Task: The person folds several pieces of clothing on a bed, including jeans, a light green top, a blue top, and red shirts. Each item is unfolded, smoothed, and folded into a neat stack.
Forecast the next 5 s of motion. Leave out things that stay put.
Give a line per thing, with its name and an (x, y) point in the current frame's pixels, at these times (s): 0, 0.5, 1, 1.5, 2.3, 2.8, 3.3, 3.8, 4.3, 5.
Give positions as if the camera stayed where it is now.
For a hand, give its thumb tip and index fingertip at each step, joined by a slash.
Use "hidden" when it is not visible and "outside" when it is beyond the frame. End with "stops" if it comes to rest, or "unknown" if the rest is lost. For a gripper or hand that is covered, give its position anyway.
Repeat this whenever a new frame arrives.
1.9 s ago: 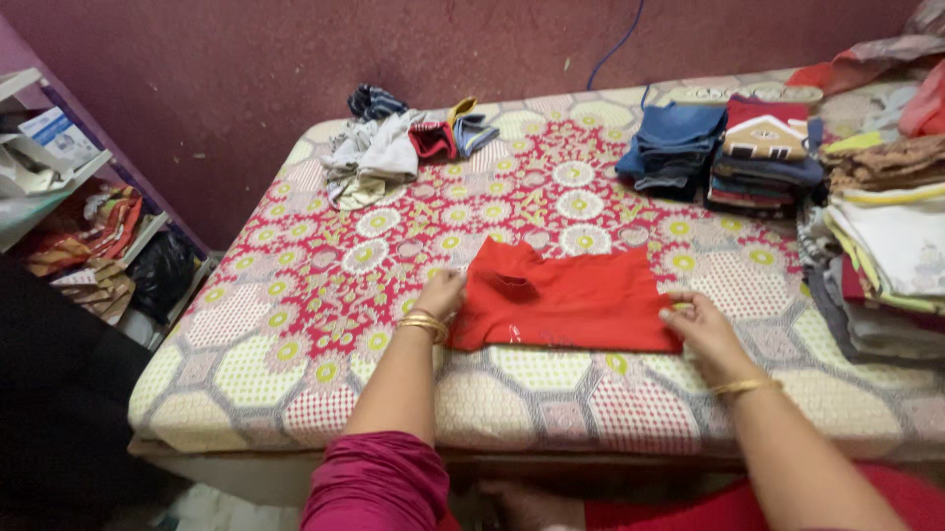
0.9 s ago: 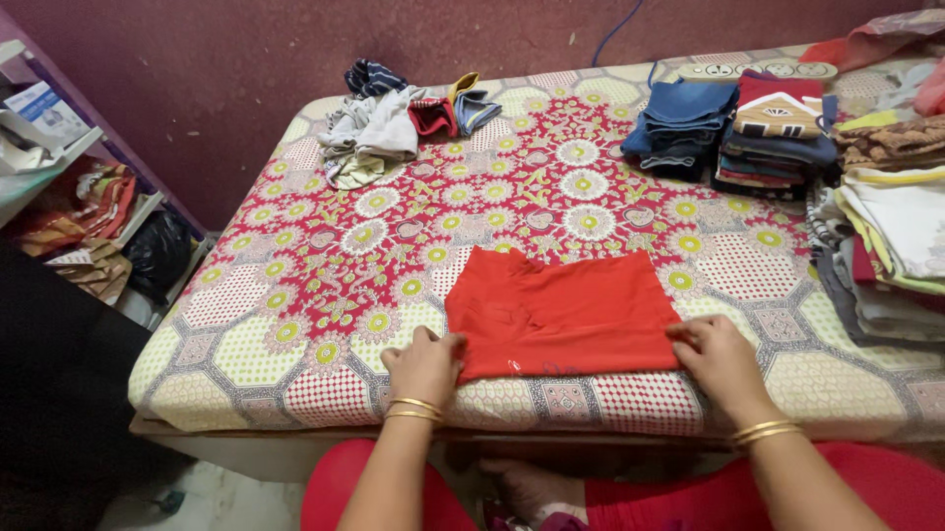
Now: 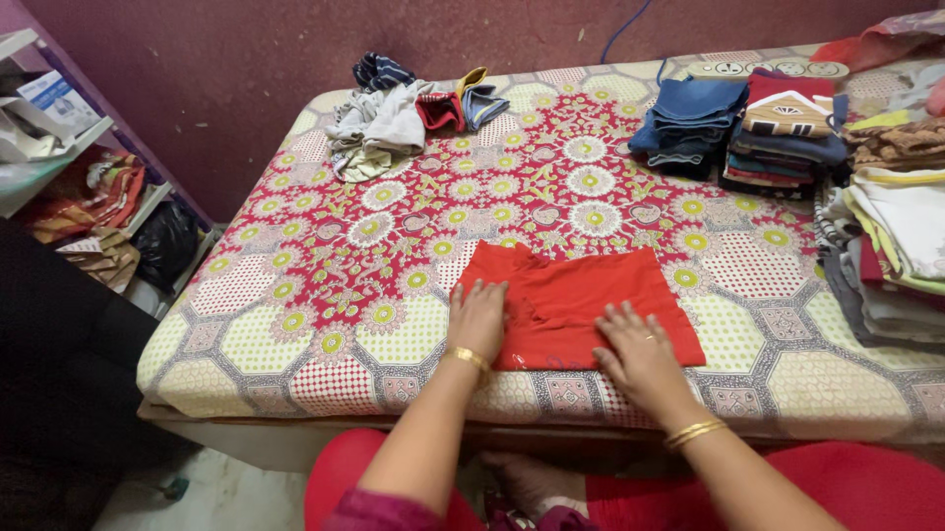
red T-shirt: (573, 308) (572, 312) (569, 310) (570, 313) (570, 315) (572, 321) (573, 324) (573, 336) stops
left hand: (503, 315)/(500, 281) (496, 329)/(503, 323) (535, 351)/(523, 317) (479, 292)/(469, 266) (534, 296)/(529, 275) (489, 266)/(461, 260) (469, 293)/(471, 280) (465, 347)/(470, 333) (468, 317)/(453, 313) (547, 327)/(551, 326)
right hand: (597, 352)/(602, 320) (594, 359)/(600, 325) (554, 381)/(558, 332) (608, 341)/(613, 301) (572, 332)/(566, 297) (632, 277)/(640, 253) (676, 300)/(676, 285) (694, 334)/(678, 325) (691, 344)/(675, 332) (673, 346)/(670, 336)

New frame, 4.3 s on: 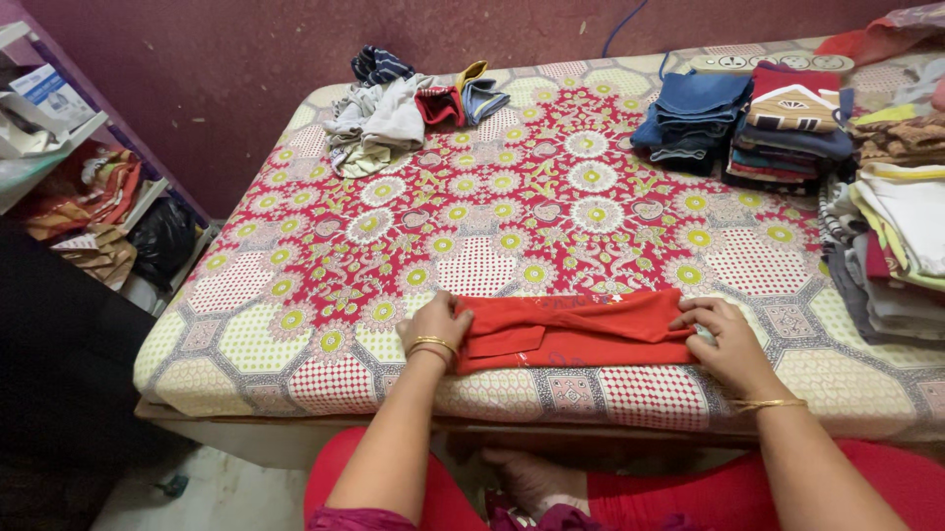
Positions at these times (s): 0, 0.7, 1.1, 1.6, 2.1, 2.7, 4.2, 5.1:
red T-shirt: (573, 330) (573, 333) (571, 335) (573, 337) (574, 327) (525, 326) (511, 330) (803, 56)
left hand: (468, 313)/(454, 309) (548, 323)/(553, 322) (555, 341)/(553, 333) (561, 341)/(538, 300) (502, 315)/(472, 288) (426, 302)/(472, 291) (500, 329)/(463, 298) (620, 268)/(589, 234)
right hand: (695, 340)/(678, 328) (677, 342)/(674, 332) (667, 336)/(661, 317) (617, 334)/(635, 298) (659, 324)/(702, 317) (542, 284)/(537, 263) (529, 327)/(556, 322) (838, 20)/outside

